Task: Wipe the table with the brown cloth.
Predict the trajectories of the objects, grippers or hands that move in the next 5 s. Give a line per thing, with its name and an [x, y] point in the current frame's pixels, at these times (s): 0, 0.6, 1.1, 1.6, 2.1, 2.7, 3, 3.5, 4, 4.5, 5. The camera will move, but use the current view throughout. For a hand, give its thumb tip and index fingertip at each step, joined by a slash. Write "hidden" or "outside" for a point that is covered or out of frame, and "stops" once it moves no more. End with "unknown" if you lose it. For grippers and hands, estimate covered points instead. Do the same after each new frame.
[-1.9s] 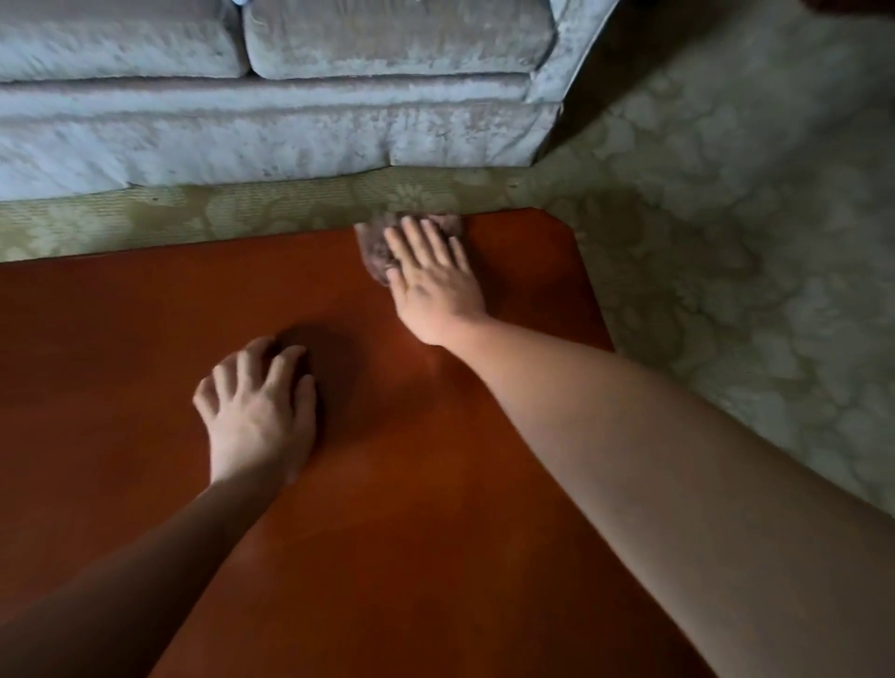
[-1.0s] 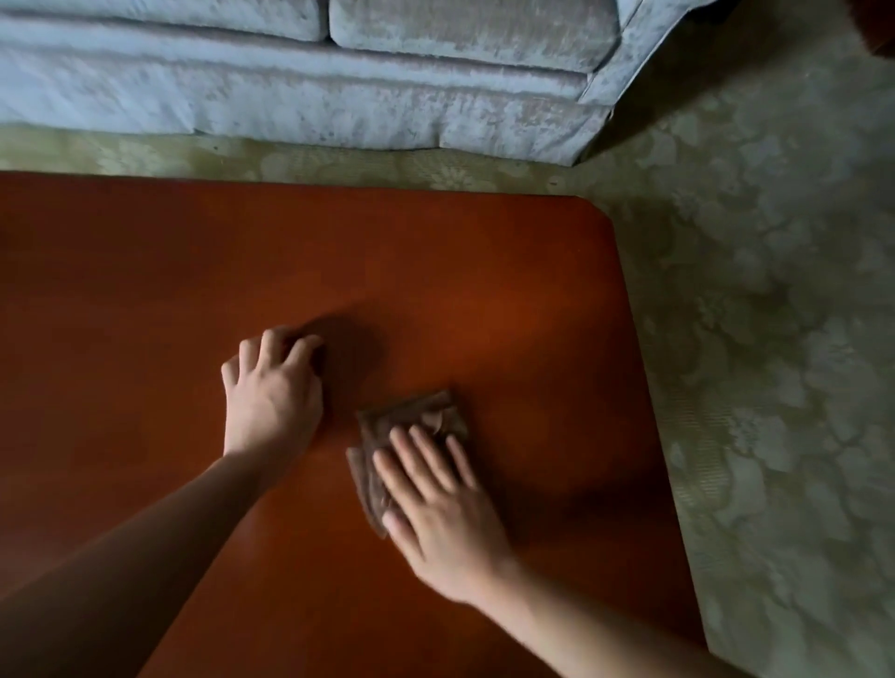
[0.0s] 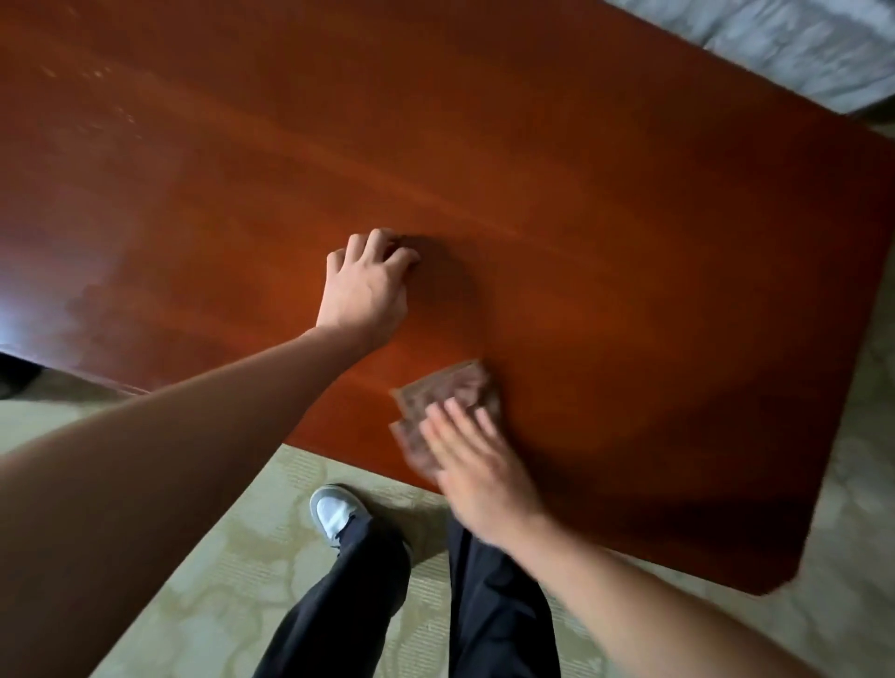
brown cloth: [447, 415] [454, 403] [192, 362] [38, 177] outside outside outside outside outside outside [99, 160]
left hand: [391, 283]/[409, 257] [278, 286]/[291, 259] [41, 300]/[44, 285] outside outside outside outside outside outside outside outside
right hand: [442, 461]/[433, 418] [450, 449]/[440, 398] [214, 426]/[166, 387] [28, 228]/[10, 175] [24, 351]/outside outside [8, 271]/outside outside outside outside [101, 226]/[100, 165]

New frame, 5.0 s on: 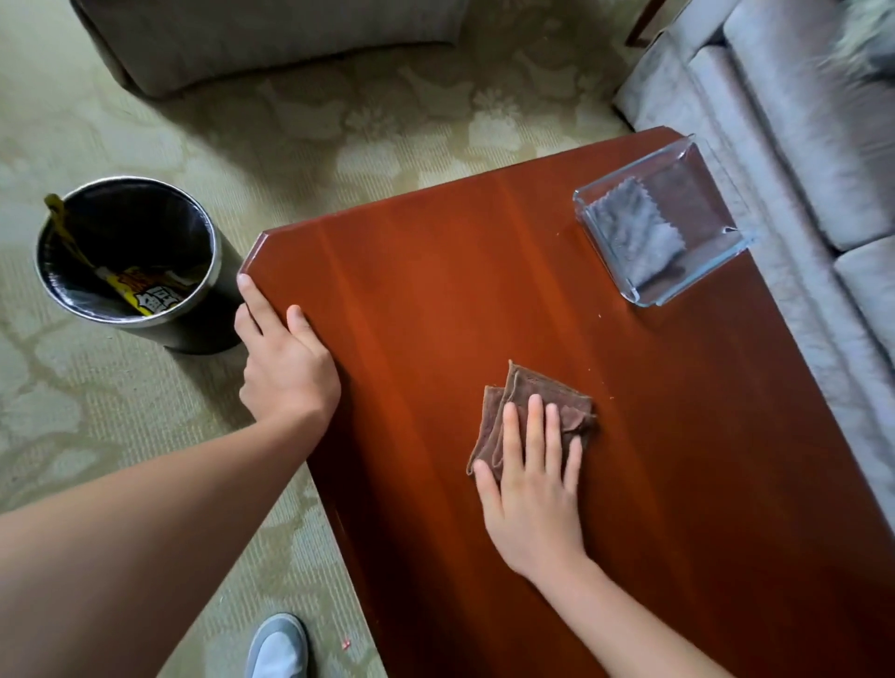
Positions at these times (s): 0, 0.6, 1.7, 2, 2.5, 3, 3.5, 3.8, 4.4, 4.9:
brown cloth: [529, 422] [505, 355] [587, 453] [683, 421] [491, 556] [809, 393] [752, 303] [678, 347] [568, 296] [522, 229]
left hand: [287, 306]/[232, 278] [328, 328]/[340, 269] [457, 353]/[472, 313] [464, 357]/[478, 317] [505, 374]/[516, 342] [630, 365]/[631, 339] [619, 366]/[619, 352] [610, 361]/[621, 344] [426, 219]/[415, 193] [434, 211]/[419, 189]
right hand: [484, 466]/[517, 414] [460, 391]/[484, 335] [581, 507]/[571, 455] [664, 449]/[662, 411] [504, 615]/[486, 554] [794, 405]/[809, 377] [717, 309]/[741, 284] [646, 364]/[669, 329] [530, 304]/[563, 274] [481, 244]/[516, 213]

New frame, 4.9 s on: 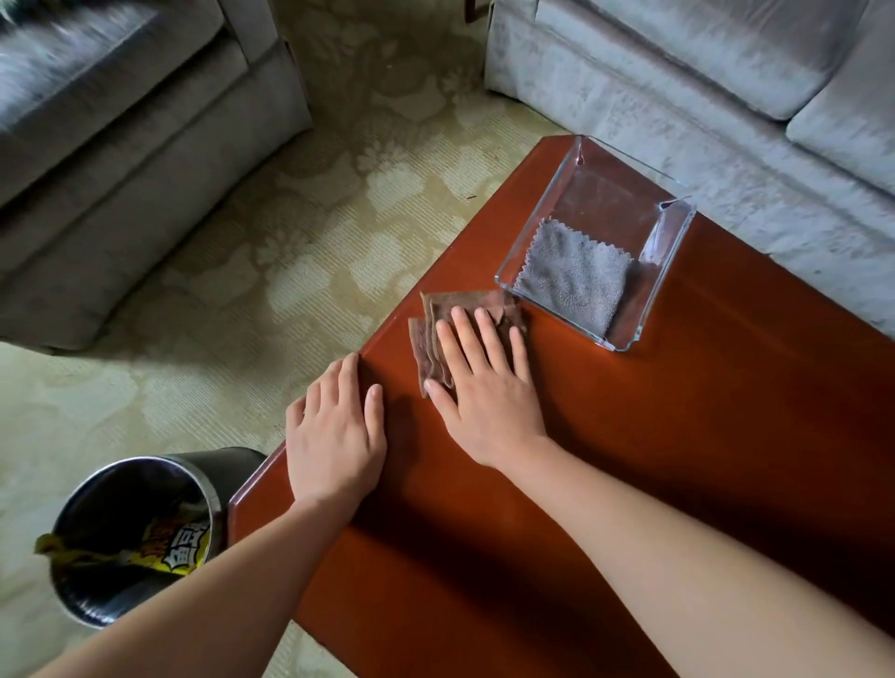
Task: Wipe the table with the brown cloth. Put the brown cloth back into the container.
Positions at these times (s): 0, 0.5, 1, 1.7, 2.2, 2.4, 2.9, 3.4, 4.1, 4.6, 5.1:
brown cloth: [466, 340] [552, 508] [590, 517] [590, 517] [590, 517] [590, 517] [590, 517] [523, 491] [464, 257] [516, 225] [587, 165]
clear plastic container: [597, 242] [597, 242] [605, 244] [794, 350] outside outside outside stops
left hand: [372, 385]/[348, 358] [407, 394]/[377, 354] [505, 275]/[489, 258] [651, 361]/[683, 365] [800, 466]/[839, 475] [806, 467]/[839, 476] [583, 451]/[569, 415] [392, 346]/[363, 318] [313, 316]/[352, 311] [434, 263]/[430, 281] [487, 223]/[467, 230]
right hand: [434, 380]/[451, 324] [508, 559]/[531, 486] [634, 295]/[646, 298] [780, 407]/[786, 411] outside outside [680, 559]/[670, 517] [500, 516]/[492, 456] [433, 268]/[430, 242] [500, 232]/[493, 192] [570, 162]/[587, 130]

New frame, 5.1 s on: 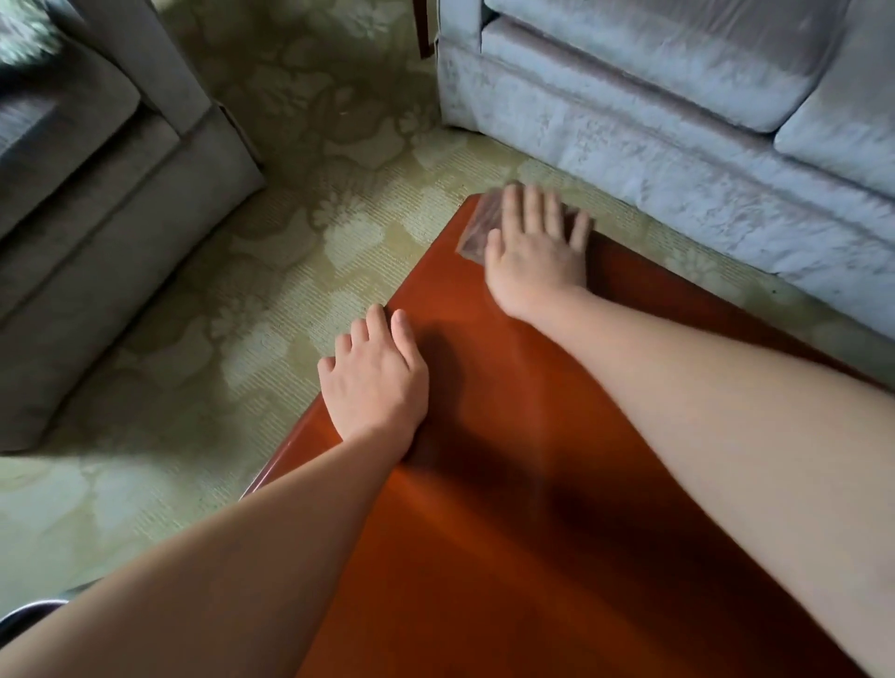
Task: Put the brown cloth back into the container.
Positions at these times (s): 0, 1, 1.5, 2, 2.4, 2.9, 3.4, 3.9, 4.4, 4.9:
brown cloth: [520, 228] [732, 354] [589, 359] [765, 374] [539, 492] [726, 339] [586, 662] [599, 672] [607, 657] outside
left hand: [396, 316]/[385, 318] [397, 321]/[379, 310] [416, 324]/[390, 298] [484, 378]/[468, 322] [470, 365]/[460, 322] [470, 365]/[461, 325] [474, 375]/[463, 332] [604, 645]/[527, 575] [593, 670]/[575, 663] outside
right hand: [497, 228]/[517, 186] [704, 353]/[744, 313] [569, 378]/[587, 324] [731, 369]/[784, 343] [515, 522]/[525, 447] [711, 348]/[742, 306] outside/[580, 616] outside/[714, 673] outside outside

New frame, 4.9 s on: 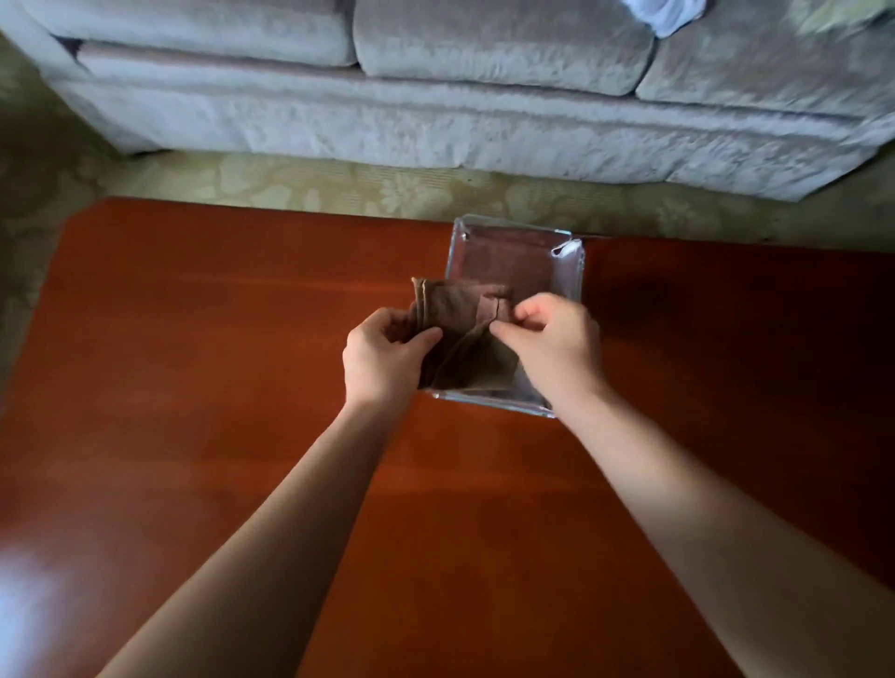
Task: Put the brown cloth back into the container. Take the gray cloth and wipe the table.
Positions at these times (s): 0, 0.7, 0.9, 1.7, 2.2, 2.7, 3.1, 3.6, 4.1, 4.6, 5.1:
brown cloth: [464, 335] [502, 277] stops
gray cloth with zigzag edges: [520, 389] [520, 389] [504, 358] [329, 357] [246, 407] [86, 336] [89, 242] [122, 327] [236, 419] [253, 242] [251, 392]
left hand: [435, 335]/[424, 330] [483, 342]/[460, 334] [481, 352]/[457, 353] [301, 370]/[281, 368] [66, 424]/[29, 406] outside/[15, 410] outside/[18, 405] outside outside/[2, 414] [2, 399]/[16, 416] [19, 397]/[8, 398]
right hand: [491, 323]/[510, 326] [538, 335]/[551, 327] [526, 351]/[544, 350] [361, 347]/[376, 348] [241, 423]/[240, 371] [74, 367]/[60, 319] [73, 266]/[78, 223] [110, 361]/[104, 324] [223, 458]/[206, 409] [243, 261]/[249, 223] [234, 426]/[228, 381]

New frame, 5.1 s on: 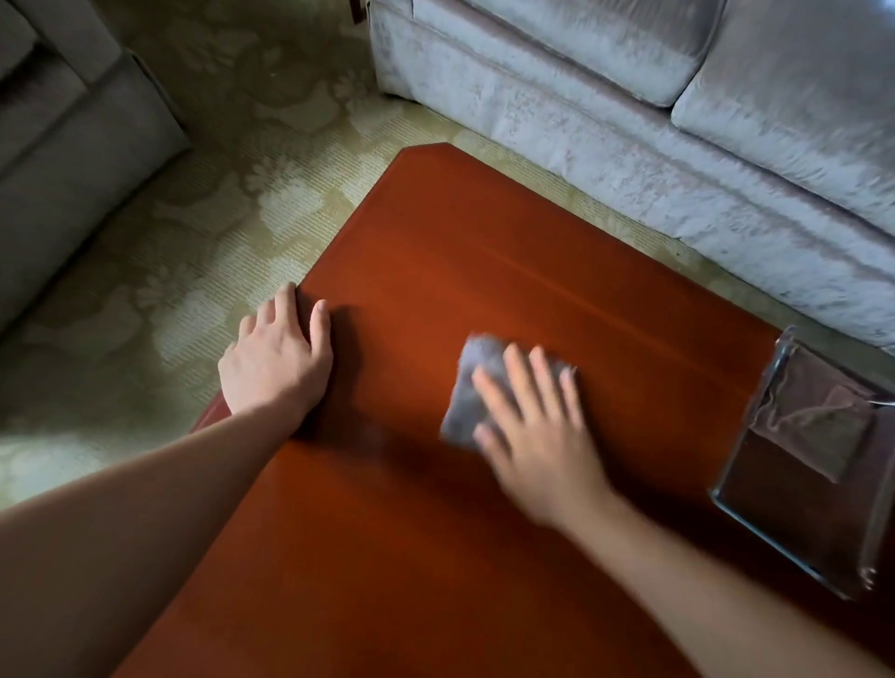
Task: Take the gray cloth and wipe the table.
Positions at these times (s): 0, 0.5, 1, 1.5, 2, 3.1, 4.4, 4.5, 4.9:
gray cloth with zigzag edges: [503, 396] [576, 351] [618, 293] [497, 535] [625, 306] [588, 569] [625, 610] stops
clear plastic container: [808, 461] [808, 461] [808, 461] [808, 461] [808, 461] [808, 461] [749, 421] [689, 389] [491, 288]
left hand: [322, 303]/[294, 292] [366, 333]/[347, 280] [421, 389]/[417, 328] [430, 381]/[418, 327] [431, 383]/[418, 329] [572, 544]/[554, 536] [667, 451]/[656, 449] [604, 420]/[595, 415] [392, 331]/[398, 332]
right hand: [485, 426]/[488, 374] [550, 380]/[571, 339] [594, 310]/[617, 276] [475, 585]/[480, 513] [597, 327]/[621, 290] [629, 577]/[652, 563] [792, 499]/[797, 494] [733, 466]/[739, 467] [527, 348]/[546, 346]

